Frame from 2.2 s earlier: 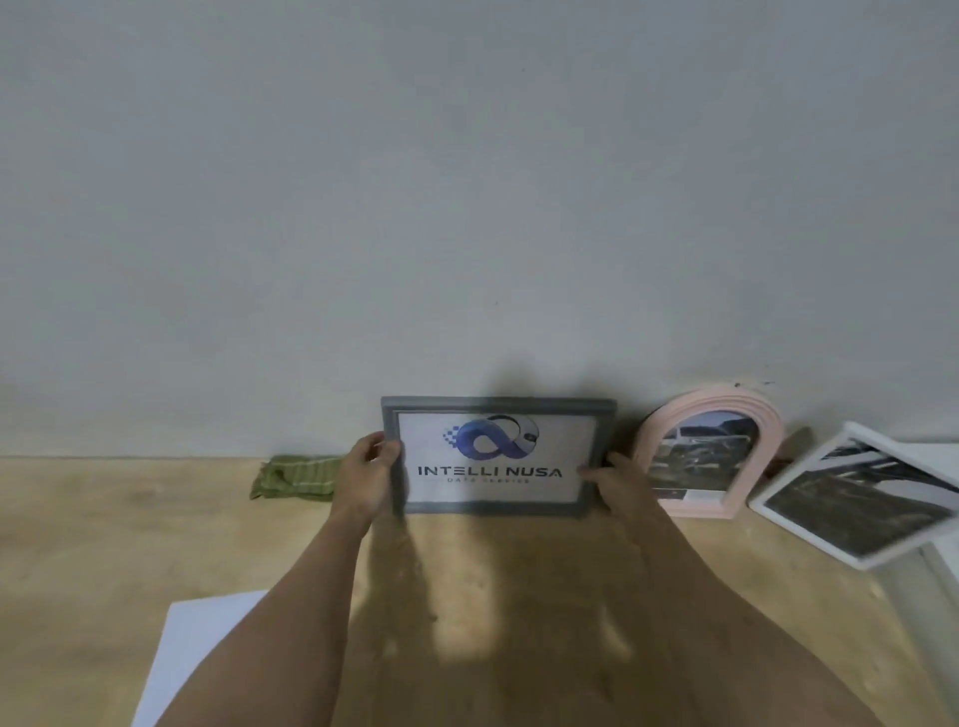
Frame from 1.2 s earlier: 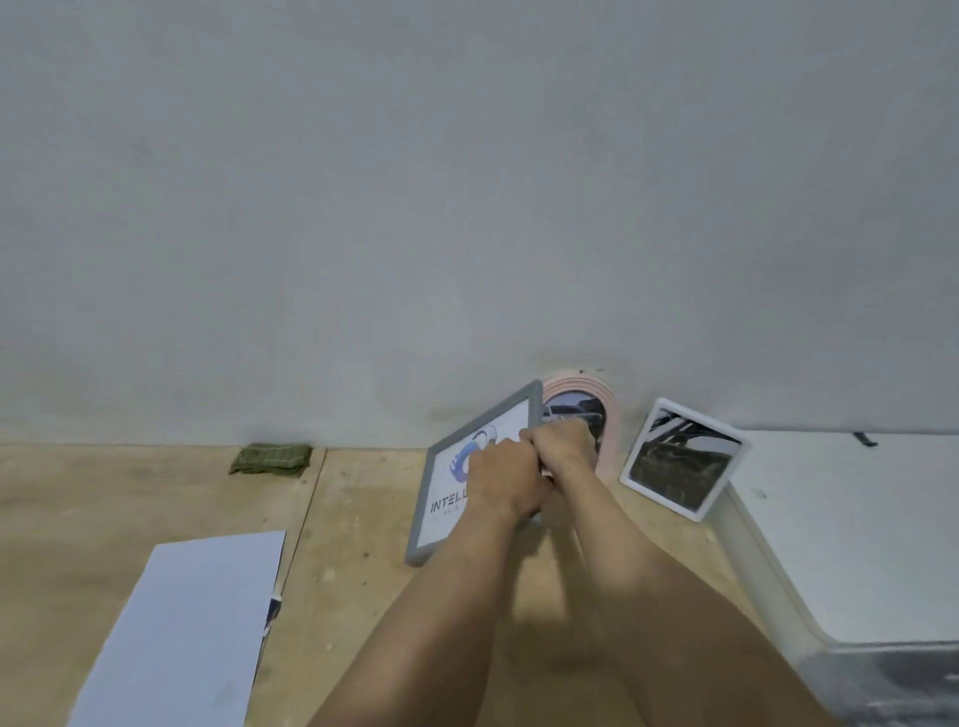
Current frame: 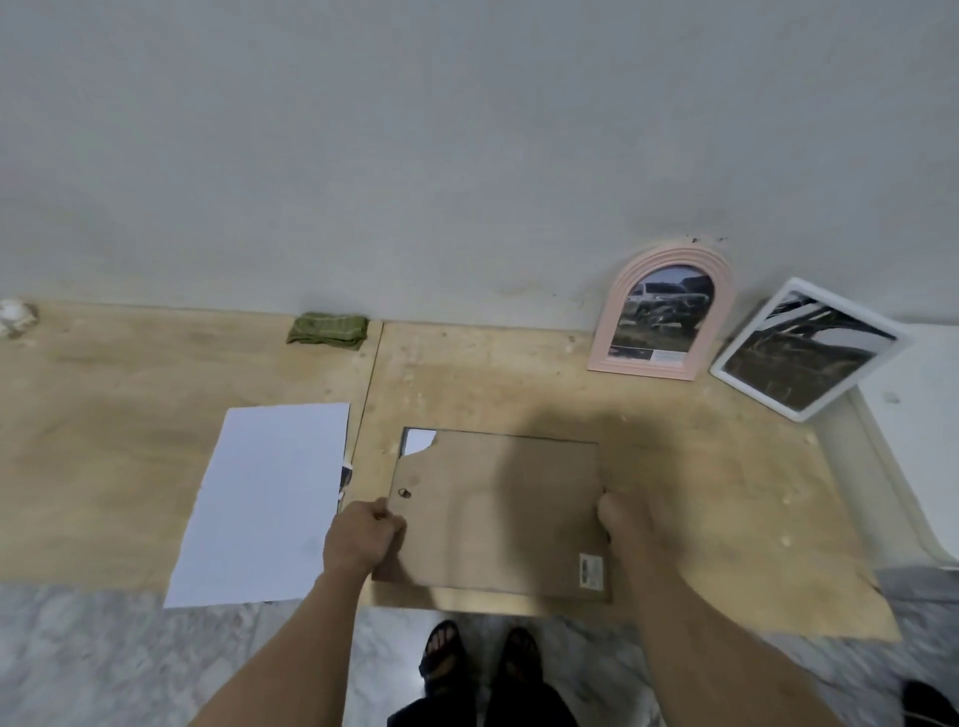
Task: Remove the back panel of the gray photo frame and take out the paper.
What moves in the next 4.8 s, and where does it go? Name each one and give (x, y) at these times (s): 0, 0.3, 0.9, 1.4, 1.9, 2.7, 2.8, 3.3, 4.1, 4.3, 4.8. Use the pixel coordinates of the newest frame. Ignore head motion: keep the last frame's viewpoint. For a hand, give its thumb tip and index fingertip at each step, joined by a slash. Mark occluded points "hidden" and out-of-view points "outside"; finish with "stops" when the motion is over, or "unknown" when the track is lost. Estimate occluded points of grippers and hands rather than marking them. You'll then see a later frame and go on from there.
brown back panel: (496, 513) (485, 521) (482, 527) (487, 528) (491, 530) (614, 498) (653, 502) (722, 546) stops
white paper with blue logo: (418, 441) (412, 451) hidden hidden hidden (472, 536) (472, 536) (472, 536) (498, 526) (489, 525) (486, 525)
left hand: (399, 516)/(395, 511) (384, 509)/(386, 520) (445, 458)/(421, 454) (434, 428)/(420, 453) (434, 428)/(420, 446) (505, 468)/(500, 481) (531, 484)/(530, 488) (629, 522)/(623, 521) (422, 510)/(418, 504) (394, 509)/(388, 506) (403, 500)/(399, 510)
right hand: (604, 498)/(601, 499) (582, 518)/(580, 513) (545, 592)/(586, 541) (539, 589)/(590, 536) (557, 581)/(588, 555) (738, 542)/(727, 535) (781, 549)/(769, 541) (856, 571)/(843, 574) (590, 519)/(590, 507) (571, 530)/(574, 527) (573, 541)/(569, 536)

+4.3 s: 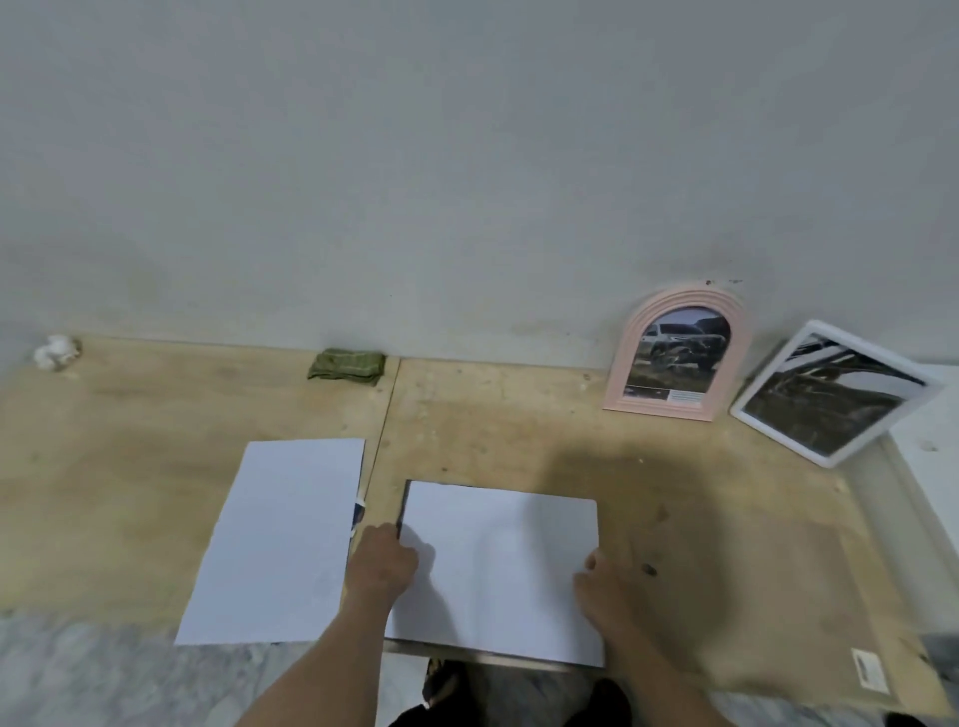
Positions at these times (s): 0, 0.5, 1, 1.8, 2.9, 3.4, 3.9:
white paper with blue logo: (499, 570) (498, 570) (497, 571) (416, 548) (151, 507) stops
paper with dark logo print and white back: (279, 537) (279, 537) (279, 537) (279, 537) (279, 537) (285, 539) (263, 566)
left hand: (403, 550)/(397, 547) (412, 541)/(408, 551) (404, 540)/(398, 542) (303, 555)/(308, 566) (28, 591)/(24, 610) (205, 619)/(193, 646) (144, 652)/(125, 669)
right hand: (584, 579)/(587, 576) (586, 591)/(581, 585) (587, 592)/(583, 587) (507, 554)/(504, 560) (178, 425)/(193, 411) (282, 448)/(291, 437) (297, 462)/(309, 457)

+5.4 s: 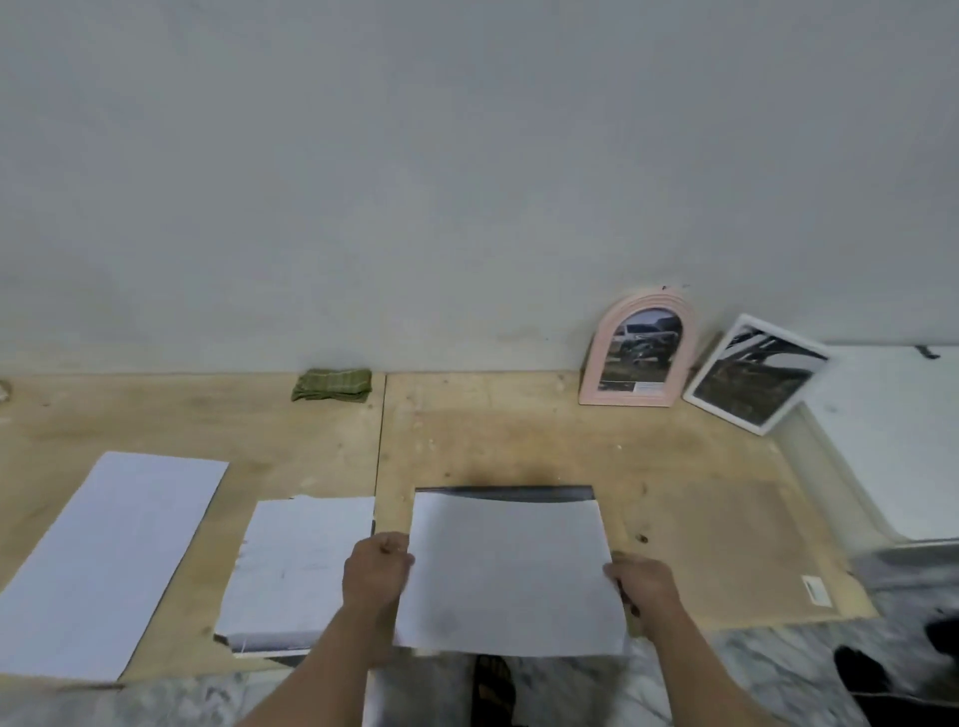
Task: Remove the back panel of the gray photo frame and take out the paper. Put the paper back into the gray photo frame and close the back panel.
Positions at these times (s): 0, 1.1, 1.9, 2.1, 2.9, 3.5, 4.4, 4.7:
gray photo frame: (506, 558) (506, 558) (506, 558) (506, 558) (506, 558) (506, 558) (498, 574) (497, 576)
brown back panel: (724, 550) (724, 550) (724, 550) (724, 550) (709, 520) (520, 558) stops
paper with dark logo print and white back: (509, 574) (517, 551) (517, 556) (517, 556) (517, 556) (517, 556) (438, 497) (438, 503)
left hand: (407, 562)/(411, 566) (416, 544)/(424, 532) (504, 511)/(513, 530) (598, 519)/(604, 532) (604, 513)/(617, 508) (422, 566)/(436, 556) (423, 562)/(428, 554) (423, 572)/(420, 568)
right hand: (613, 578)/(609, 580) (605, 541)/(608, 537) (676, 553)/(675, 550) (739, 563)/(736, 565) (812, 560)/(800, 559) (634, 580)/(623, 580) (618, 574)/(614, 578) (612, 578)/(610, 585)

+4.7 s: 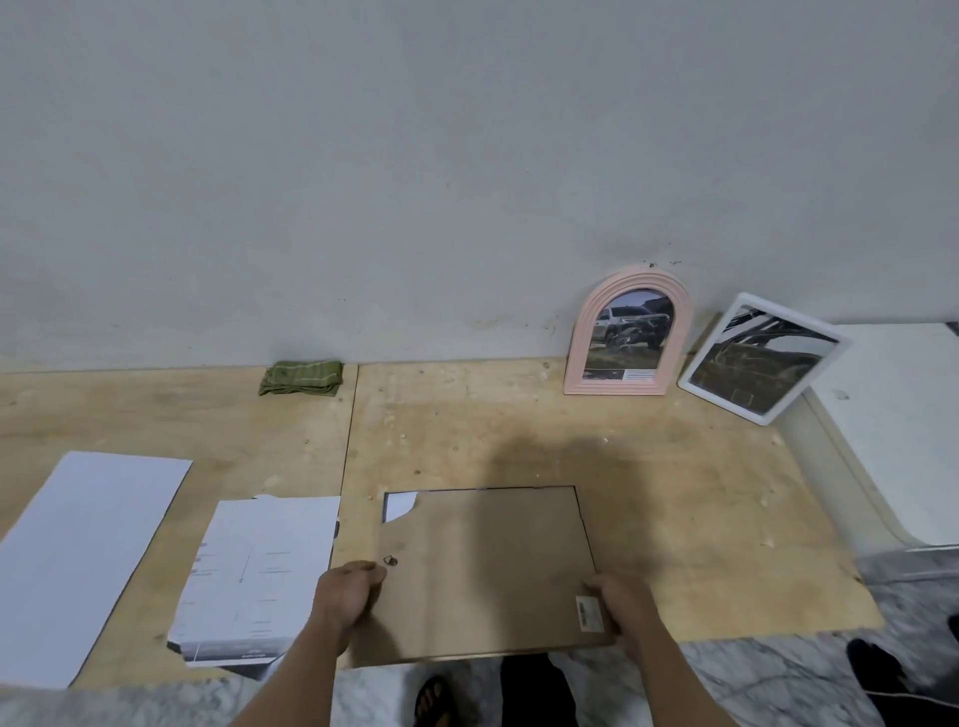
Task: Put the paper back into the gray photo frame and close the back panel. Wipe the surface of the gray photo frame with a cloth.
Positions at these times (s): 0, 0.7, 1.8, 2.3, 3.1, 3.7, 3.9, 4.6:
gray photo frame: (482, 571) (492, 552) (488, 517) (493, 524) (486, 472) (396, 384) (354, 407) (283, 490)
brown back panel: (482, 571) (491, 551) (487, 517) (492, 525) (485, 474) hidden hidden hidden
paper with dark logo print and white back: (399, 505) (403, 497) (397, 474) (403, 478) (395, 436) (395, 385) (350, 409) (277, 489)
left hand: (381, 579)/(380, 574) (392, 567)/(400, 564) (410, 562)/(406, 554) (420, 586)/(413, 569) (398, 517)/(388, 518) (360, 368)/(365, 371) (263, 411)/(280, 400) (164, 517)/(176, 504)
right hand: (585, 585)/(582, 594) (590, 563)/(587, 565) (539, 566)/(555, 547) (514, 583)/(525, 579) (571, 496)/(568, 495) (380, 452)/(383, 424) (407, 413)/(444, 374) (363, 392)/(376, 418)

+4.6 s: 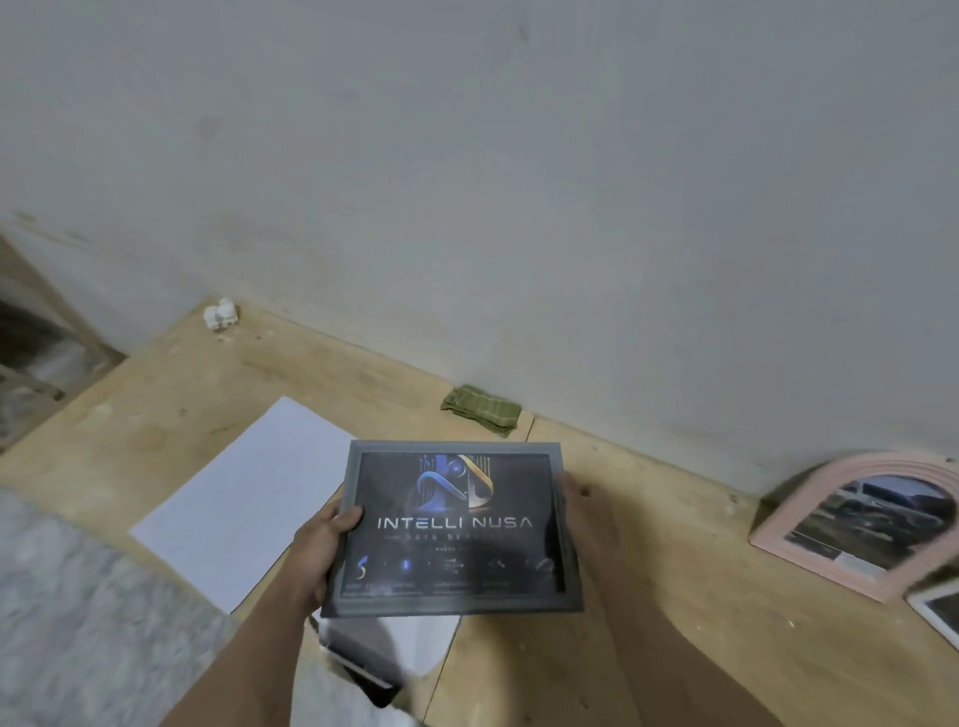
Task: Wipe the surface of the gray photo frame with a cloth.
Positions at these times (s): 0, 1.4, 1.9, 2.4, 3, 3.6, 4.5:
gray photo frame: (454, 526) (479, 547) (492, 557) (444, 539) (435, 538) (432, 510) (462, 486)
paper with dark logo print and white back: (454, 526) (479, 547) (488, 559) (445, 533) (435, 538) (432, 510) (462, 486)
green cloth: (482, 408) (373, 486) (399, 433) (356, 619) (324, 662) (389, 642) (572, 374)
left hand: (360, 511)/(370, 501) (358, 517)/(379, 499) (351, 506)/(362, 466) (313, 511)/(332, 493) (311, 513)/(327, 489) (297, 489)/(296, 459) (326, 446)/(339, 420)
right hand: (564, 468)/(560, 494) (403, 539)/(363, 507) (460, 466)/(415, 418) (398, 601)/(340, 596) (380, 655)/(333, 644) (425, 643)/(385, 635) (620, 425)/(575, 374)

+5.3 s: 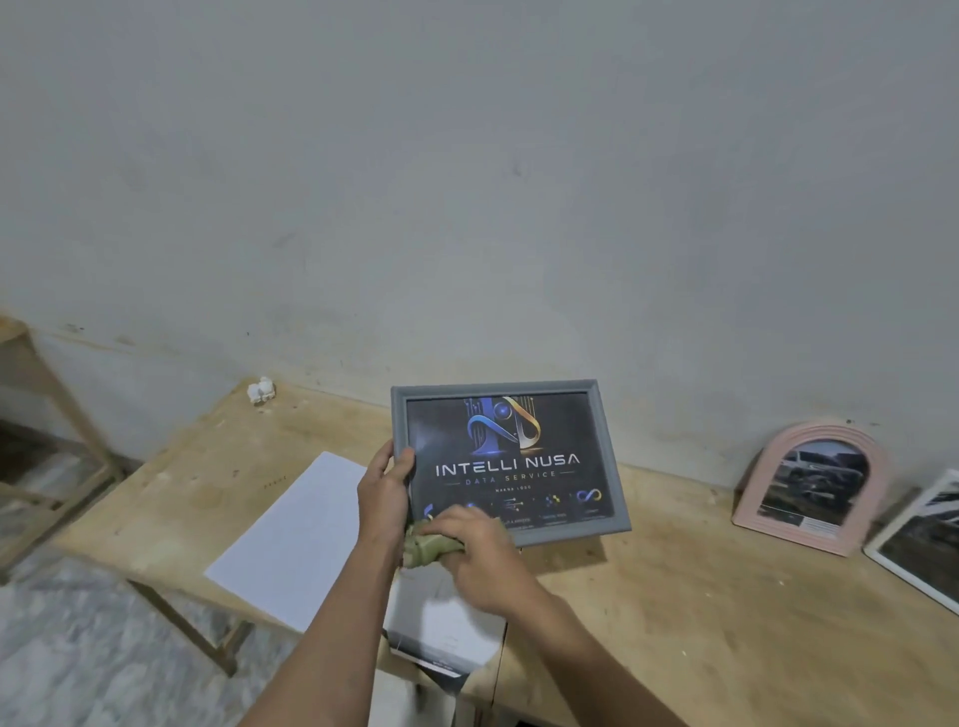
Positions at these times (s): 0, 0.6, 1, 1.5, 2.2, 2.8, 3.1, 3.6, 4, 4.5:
gray photo frame: (506, 463) (489, 448) (547, 467) (519, 449) (537, 483) (477, 473) (450, 458) (499, 454) (528, 439) (475, 449)
paper with dark logo print and white back: (506, 463) (489, 448) (547, 467) (519, 449) (534, 484) (477, 473) (450, 458) (499, 454) (522, 444) (475, 449)
green cloth: (429, 547) (435, 536) (436, 392) (426, 516) (452, 405) (565, 400) (559, 474) (416, 571) (460, 369) (516, 355)
left hand: (412, 452)/(410, 435) (392, 435)/(374, 424) (414, 429)/(440, 432) (399, 444)/(412, 447) (407, 437)/(432, 437) (350, 445)/(364, 444) (332, 442)/(340, 440) (381, 446)/(395, 444) (399, 416)/(417, 412) (362, 430)/(373, 432)
right hand: (446, 551)/(416, 531) (450, 555)/(413, 537) (453, 424)/(414, 381) (433, 537)/(381, 521) (503, 402)/(453, 402) (615, 410)/(566, 400) (603, 491)/(557, 470) (443, 578)/(388, 561) (493, 391)/(445, 359) (551, 381)/(511, 343)

